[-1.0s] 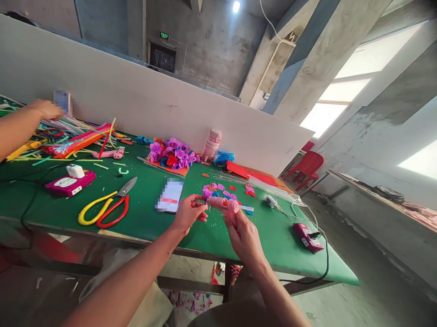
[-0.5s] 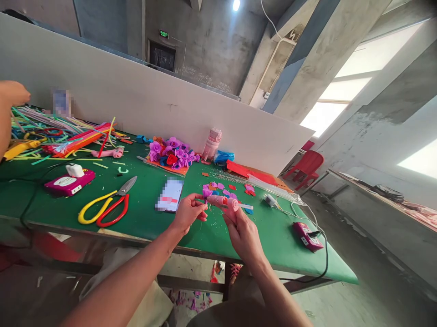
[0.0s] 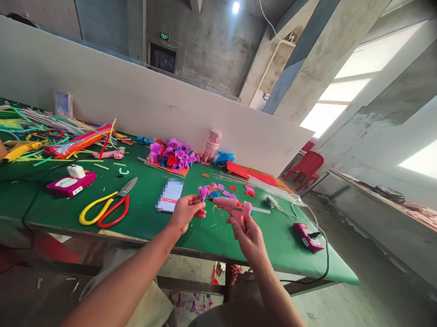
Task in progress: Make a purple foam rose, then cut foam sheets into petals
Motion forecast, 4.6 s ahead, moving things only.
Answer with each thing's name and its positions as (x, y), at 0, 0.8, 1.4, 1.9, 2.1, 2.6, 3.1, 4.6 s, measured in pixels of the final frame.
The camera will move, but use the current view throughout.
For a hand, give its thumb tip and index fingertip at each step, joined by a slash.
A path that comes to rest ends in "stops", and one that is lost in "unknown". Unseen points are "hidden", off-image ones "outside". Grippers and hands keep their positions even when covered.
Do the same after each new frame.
right hand: (232, 217)/(229, 221) (230, 217)/(226, 219) (233, 217)/(228, 217) (230, 217)/(227, 218) (231, 217)/(227, 217) (229, 218)/(225, 220) (234, 217)/(230, 220) (231, 217)/(229, 210)

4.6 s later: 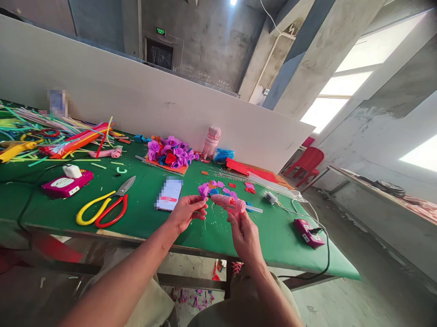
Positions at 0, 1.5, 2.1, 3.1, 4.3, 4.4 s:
pink hot glue gun: (229, 204) (229, 205) (229, 205) (237, 200) (222, 200) (221, 200)
left hand: (209, 201)/(207, 201) (209, 202)/(208, 201) (207, 202)/(208, 201) (204, 194)/(200, 195) (203, 199)/(198, 198) (203, 199)/(198, 199)
right hand: (231, 214)/(228, 208) (231, 215)/(227, 214) (230, 215)/(227, 215) (240, 206)/(231, 215) (223, 211)/(220, 208) (223, 211)/(220, 208)

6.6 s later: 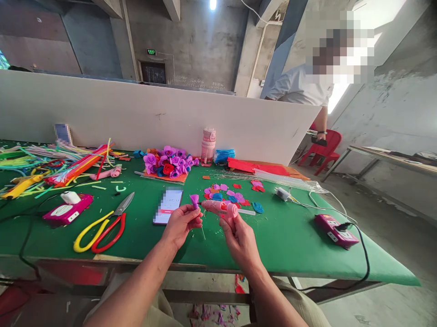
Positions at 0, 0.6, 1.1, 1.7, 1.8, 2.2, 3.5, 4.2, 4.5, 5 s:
pink hot glue gun: (221, 209) (220, 210) (219, 209) (221, 209) (220, 210) (221, 211) (282, 215) (286, 220) stops
purple foam rose on a stem: (195, 200) (196, 200) (196, 200) (195, 200) (195, 200) (195, 200) (209, 199) (212, 205) (208, 202) (208, 202)
left hand: (202, 210)/(198, 210) (203, 209)/(199, 210) (204, 210)/(199, 211) (203, 209)/(199, 210) (203, 209)/(199, 210) (203, 210)/(199, 210) (216, 210)/(212, 209) (218, 217)/(216, 215) (212, 210)/(211, 209) (215, 214)/(215, 211)
right hand: (223, 221)/(220, 215) (223, 221)/(221, 216) (222, 222)/(220, 217) (223, 221)/(221, 212) (223, 222)/(221, 215) (224, 221)/(222, 218) (280, 214)/(284, 221) (212, 216)/(212, 209) (216, 220)/(215, 203) (225, 210)/(224, 214)

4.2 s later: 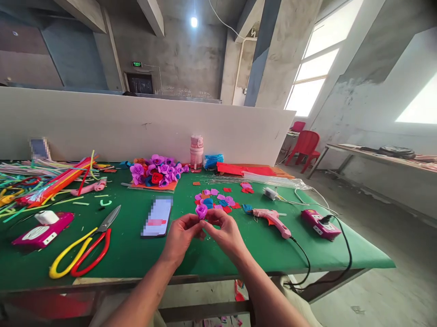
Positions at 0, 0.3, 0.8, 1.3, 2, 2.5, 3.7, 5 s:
left hand: (207, 223)/(205, 221) (200, 216)/(200, 215) (204, 219)/(205, 217) (207, 225)/(208, 225) (203, 220)/(205, 217) stops
right hand: (202, 223)/(201, 215) (205, 226)/(204, 209) (214, 214)/(213, 219) (207, 218)/(207, 220) (214, 212)/(211, 213) (220, 212)/(218, 218) (212, 219)/(211, 223) (215, 219)/(212, 224)

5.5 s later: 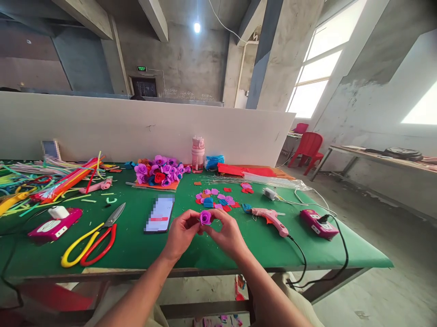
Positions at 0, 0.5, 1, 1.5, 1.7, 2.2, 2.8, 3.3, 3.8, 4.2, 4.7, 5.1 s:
purple foam rose on a stem: (206, 218) (203, 210) (208, 209) (203, 212) (201, 212) (202, 212) (203, 212) (197, 211) (188, 199) (190, 196) (192, 198) (186, 202)
purple foam petal: (246, 185) (246, 185) (246, 185) (246, 185) (246, 185) (246, 185) (246, 185) (246, 185) (246, 185) (246, 185) (244, 184) (210, 211)
left hand: (207, 224)/(204, 221) (209, 222)/(204, 223) (211, 224)/(210, 219) (205, 218)/(204, 213) (204, 217)/(204, 213) (202, 217)/(202, 210) (211, 224)/(203, 217) (207, 220)/(206, 217) (193, 207)/(193, 207) (192, 206)/(191, 208) (191, 207)/(192, 210) (200, 215)/(198, 214)
right hand: (204, 226)/(201, 219) (204, 220)/(204, 216) (207, 218)/(207, 217) (203, 220)/(203, 218) (202, 222)/(202, 220) (206, 218)/(204, 216) (203, 221)/(203, 216) (212, 213)/(215, 217) (210, 225)/(208, 226) (233, 198)/(233, 206) (229, 187)/(231, 184) (211, 216)/(209, 206)

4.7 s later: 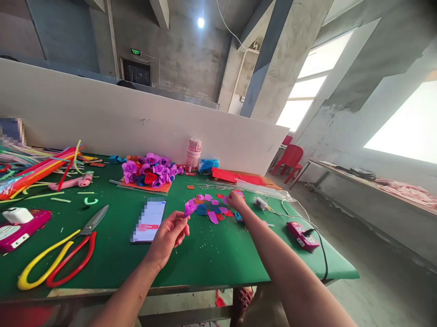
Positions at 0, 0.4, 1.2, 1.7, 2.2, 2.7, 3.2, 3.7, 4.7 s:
pink hot glue gun: (264, 229) (264, 229) (264, 229) (262, 229) (275, 219) (239, 243) hidden hidden (217, 255)
purple foam rose on a stem: (190, 208) (183, 212) (199, 220) (201, 225) (202, 227) (202, 229) stops
purple foam petal: (238, 193) (207, 222) (202, 244) (200, 251) (198, 252) (196, 252) stops
left hand: (189, 219)/(188, 220) (199, 228)/(194, 226) (205, 239)/(201, 242) (201, 244)/(199, 246) (198, 246)/(197, 248) (193, 248)/(196, 250) stops
right hand: (224, 194)/(225, 191) (208, 228)/(206, 216) (212, 242)/(215, 243) (267, 237)/(273, 243) (271, 235)/(273, 234) (242, 256)/(243, 264) unknown

